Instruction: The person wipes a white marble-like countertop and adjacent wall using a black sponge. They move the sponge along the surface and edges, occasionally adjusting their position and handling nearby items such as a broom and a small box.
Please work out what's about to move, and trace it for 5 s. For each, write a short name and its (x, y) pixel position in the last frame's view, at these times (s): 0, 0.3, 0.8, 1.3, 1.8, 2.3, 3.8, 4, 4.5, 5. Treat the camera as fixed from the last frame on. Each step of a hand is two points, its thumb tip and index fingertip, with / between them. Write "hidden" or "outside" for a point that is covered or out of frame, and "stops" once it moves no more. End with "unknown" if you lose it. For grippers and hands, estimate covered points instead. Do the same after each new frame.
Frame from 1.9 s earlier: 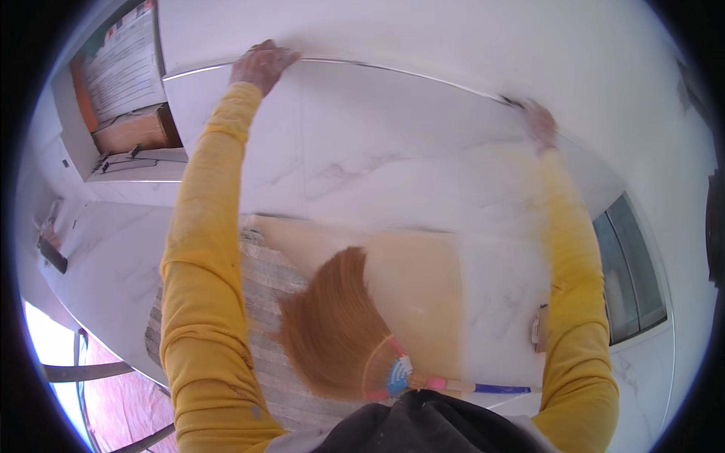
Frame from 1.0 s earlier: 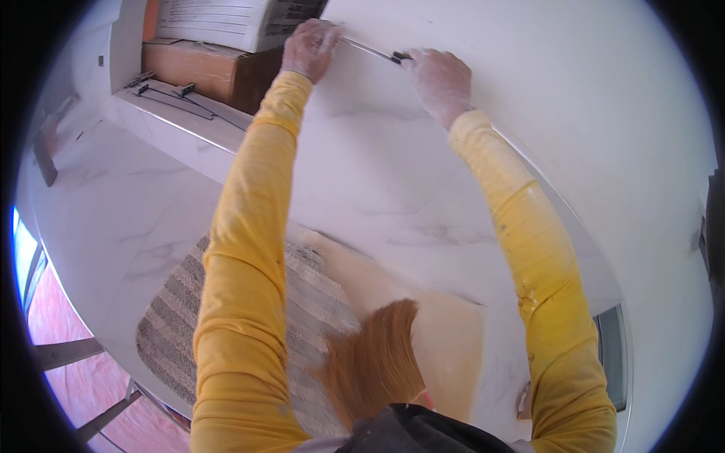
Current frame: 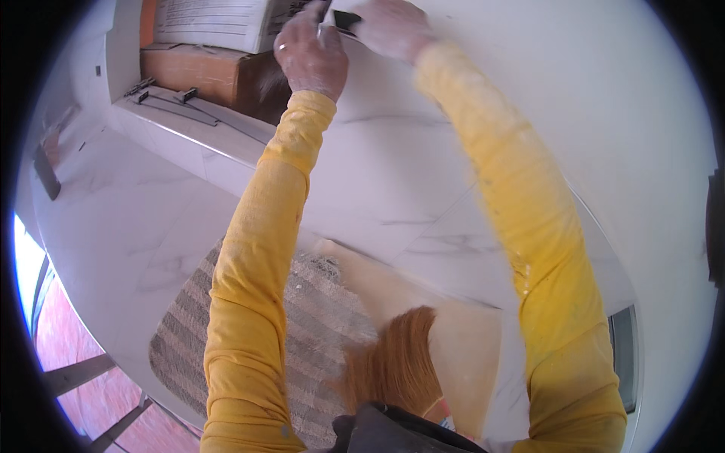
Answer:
black sanding sponge: (350, 23) (541, 139) (452, 55) (372, 17) (393, 17) (458, 57) (438, 52) (348, 17) (610, 223) (511, 127)
left hand: (339, 20)/(325, 4) (421, 64)/(415, 58) (438, 79)/(432, 71) (442, 77)/(433, 70) (445, 77)/(436, 70) (438, 71)/(429, 64) (438, 76)/(430, 67) (433, 74)/(423, 66) (425, 75)/(419, 64) (272, 197)/(248, 178)
right hand: (363, 27)/(359, 29) (542, 139)/(546, 129) (454, 55)/(463, 41) (351, 5)/outside (385, 17)/outside (453, 55)/(459, 30) (434, 53)/(441, 30) (347, 14)/outside (606, 220)/(611, 212) (507, 132)/(511, 120)

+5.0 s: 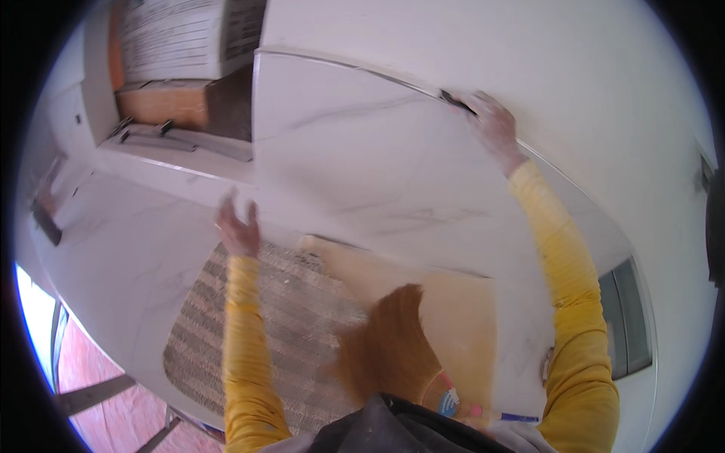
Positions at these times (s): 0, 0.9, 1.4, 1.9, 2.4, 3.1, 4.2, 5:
black sanding sponge: (458, 103) (471, 109) (586, 192) (639, 333) outside outside hidden hidden
left hand: (255, 204)/(231, 190) (438, 190)/(440, 162) (543, 187)/(550, 160) (520, 166)/(527, 140) (537, 159)/(535, 134) (540, 421)/(545, 411) (650, 398)/(654, 394) (652, 373)/(655, 365)
right hand: (453, 108)/(457, 96) (485, 116)/(472, 114) (591, 197)/(586, 192) (641, 331)/(643, 327) outside outside unknown

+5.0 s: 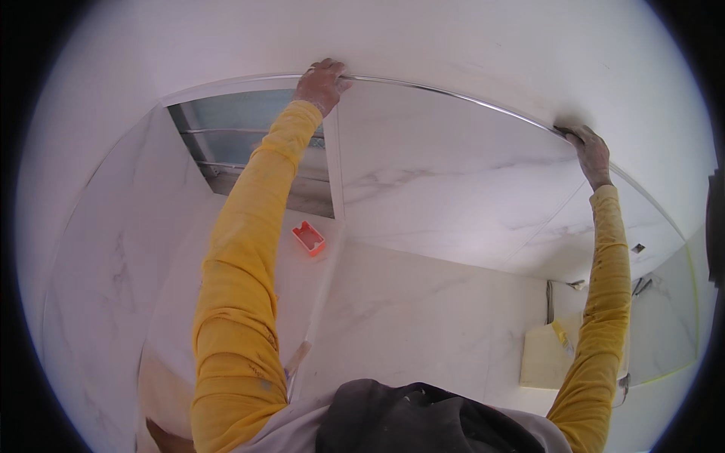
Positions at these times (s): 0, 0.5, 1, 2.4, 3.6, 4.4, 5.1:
black sanding sponge: (569, 131) (422, 77) (294, 63) (447, 76) (266, 49) (175, 85) (313, 49)
left hand: (349, 83)/(342, 70) (174, 170)/(173, 156) (202, 266)/(200, 262) (202, 265)/(199, 269) stops
right hand: (569, 134)/(568, 129) (420, 77)/(425, 69) (290, 65)/(298, 53) (440, 73)/(449, 66) (281, 64)/(267, 63) (183, 84)/(172, 87) (328, 58)/(303, 58)

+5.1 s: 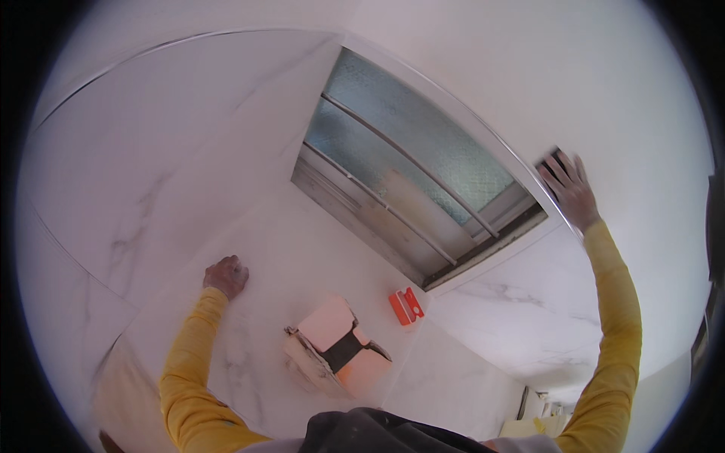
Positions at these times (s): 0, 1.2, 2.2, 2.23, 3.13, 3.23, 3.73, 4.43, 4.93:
black sanding sponge: (554, 168) (460, 64) (576, 205) (567, 188) (596, 237) (593, 230) (592, 228) (590, 226) (446, 66)
left hand: (244, 270)/(236, 268) (246, 272)/(237, 269) (240, 272)/(231, 269) (241, 272)/(231, 269) (239, 267)/(229, 260) (241, 268)/(232, 263) (241, 271)/(232, 267) (239, 266)/(230, 260) (231, 265)/(223, 261)
right hand: (557, 185)/(542, 166) (468, 84)/(445, 65) (577, 222)/(564, 206) (568, 208)/(553, 191) (595, 248)/(583, 231) (594, 245)/(582, 228) (398, 53)/(381, 41) (590, 240)/(578, 223) (445, 84)/(429, 74)

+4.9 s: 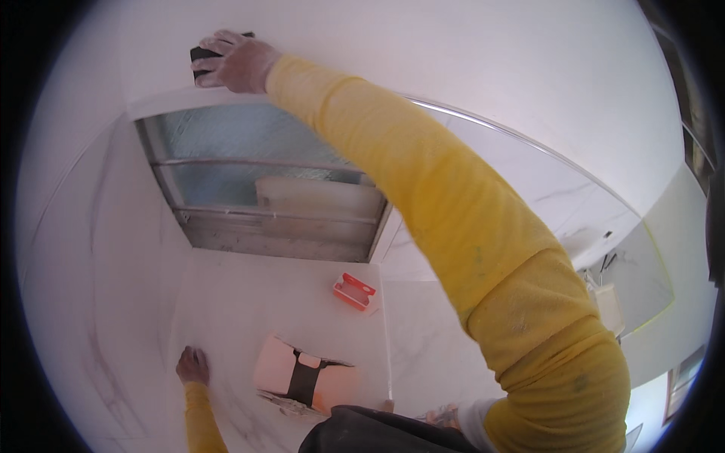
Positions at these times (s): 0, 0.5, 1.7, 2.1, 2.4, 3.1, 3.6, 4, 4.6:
black sanding sponge: (217, 58) (500, 106) (584, 151) (443, 72) (581, 147) (557, 130) (555, 131) (576, 144) (516, 108)
left hand: (198, 350)/(192, 350) (227, 251)/(211, 255) (574, 159)/(581, 163) (426, 83)/(450, 90) (568, 151)/(576, 158) (544, 136)/(557, 144) (541, 136)/(554, 144) (564, 148)/(573, 157) (505, 119)/(520, 125)
right hand: (226, 75)/(209, 79) (501, 124)/(485, 115) (501, 342)/(506, 332) stops

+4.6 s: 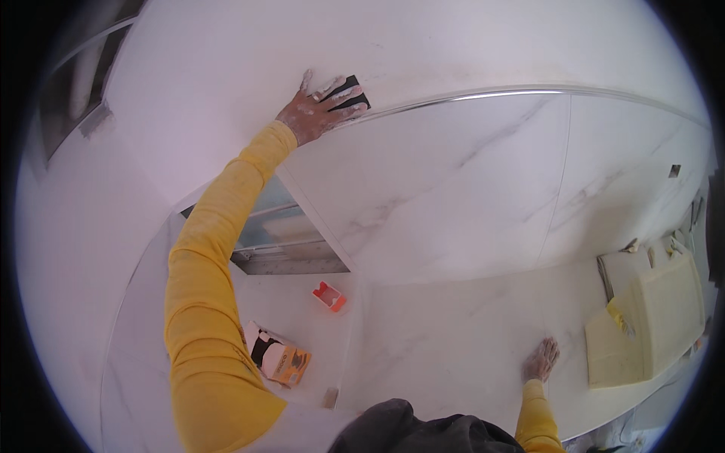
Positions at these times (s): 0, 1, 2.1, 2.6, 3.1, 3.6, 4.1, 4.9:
black sanding sponge: (346, 97) (353, 93) (548, 64) (319, 105) (532, 60) (417, 72) (514, 67) (569, 68)
left hand: (340, 116)/(370, 105) (348, 112)/(377, 102) (530, 81)/(551, 82) (325, 118)/(352, 109) (514, 77)/(538, 79) (405, 92)/(439, 89) (495, 84)/(520, 84) (553, 81)/(573, 83)

